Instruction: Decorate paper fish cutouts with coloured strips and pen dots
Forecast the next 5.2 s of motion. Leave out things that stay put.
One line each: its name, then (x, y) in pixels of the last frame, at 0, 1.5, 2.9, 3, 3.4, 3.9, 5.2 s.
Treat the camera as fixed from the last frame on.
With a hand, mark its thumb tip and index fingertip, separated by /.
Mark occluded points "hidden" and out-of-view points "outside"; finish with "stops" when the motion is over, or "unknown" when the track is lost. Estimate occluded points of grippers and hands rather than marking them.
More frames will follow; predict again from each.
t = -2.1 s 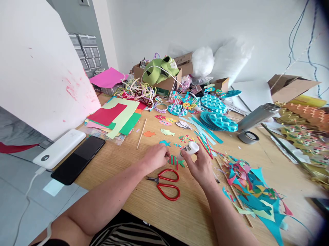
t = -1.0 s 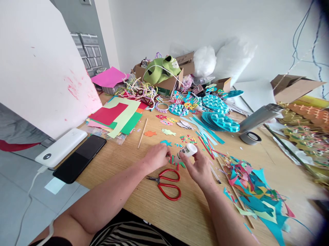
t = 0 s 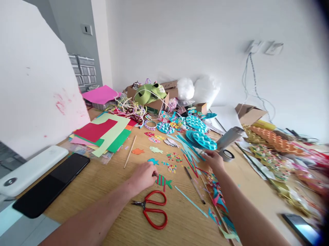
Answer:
right hand: (201, 154)/(206, 153) (175, 165)/(174, 169) (163, 172)/(162, 177) (163, 172)/(162, 178) (162, 173)/(162, 178) (162, 176)/(162, 181) (167, 173)/(167, 178)

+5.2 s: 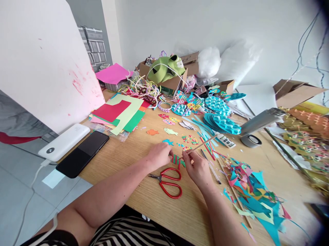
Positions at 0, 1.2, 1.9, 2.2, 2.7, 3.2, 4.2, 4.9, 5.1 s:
long wooden skewer: (201, 144) (199, 147) (202, 147) (203, 147) (201, 146) (199, 145) (203, 148) (221, 152) (231, 154)
right hand: (183, 153)/(183, 158) (180, 155)/(179, 160) (184, 153)/(183, 158) (184, 153)/(183, 157) (183, 153)/(183, 159) (182, 154)/(183, 161) (184, 153)/(183, 158) (197, 152)/(194, 159) (207, 150)/(202, 156)

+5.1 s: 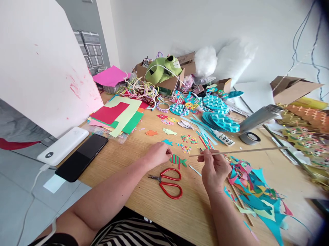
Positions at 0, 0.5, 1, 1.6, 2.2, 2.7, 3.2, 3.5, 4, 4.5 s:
long wooden skewer: (229, 152) (250, 155) (236, 159) (230, 219) (250, 196) (239, 187) (238, 178) stops
light blue paper strip: (196, 171) (196, 171) (196, 171) (196, 171) (196, 171) (196, 171) (196, 171) (205, 178) (199, 168) (191, 151)
left hand: (170, 155)/(171, 157) (167, 153)/(170, 152) (168, 149)/(170, 149) (169, 147)/(171, 146) (170, 148)/(171, 147) (169, 149)/(172, 148) (169, 149)/(172, 149) (170, 149)/(172, 149) (175, 151)/(177, 152) (186, 152)/(185, 156)
right hand: (206, 150)/(201, 156) (201, 149)/(197, 155) (198, 157)/(209, 169) (217, 211)/(224, 220) (220, 168)/(228, 177) (217, 165)/(222, 170) (218, 180)/(216, 183) (227, 192)/(219, 191) (216, 183)/(214, 186) (188, 157)/(188, 161)

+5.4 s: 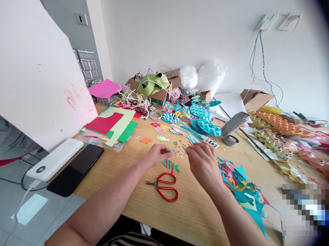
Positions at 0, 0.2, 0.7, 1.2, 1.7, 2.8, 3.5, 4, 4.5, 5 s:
green paper fish with red stripes: (170, 165) (171, 165) (171, 165) (172, 152) stops
light blue paper strip: (180, 152) (195, 158) (192, 159) (201, 165) (183, 171) (175, 153) (173, 153) stops
left hand: (173, 155)/(173, 157) (166, 161)/(165, 158) (167, 165)/(165, 160) (168, 152)/(164, 149) (170, 149)/(169, 147) (174, 152)/(173, 149) stops
right hand: (188, 153)/(183, 152) (193, 148)/(191, 150) (190, 150)/(189, 154) (196, 150)/(192, 154) (174, 157)/(173, 161) (176, 155)/(175, 157) (174, 156)/(174, 158) stops

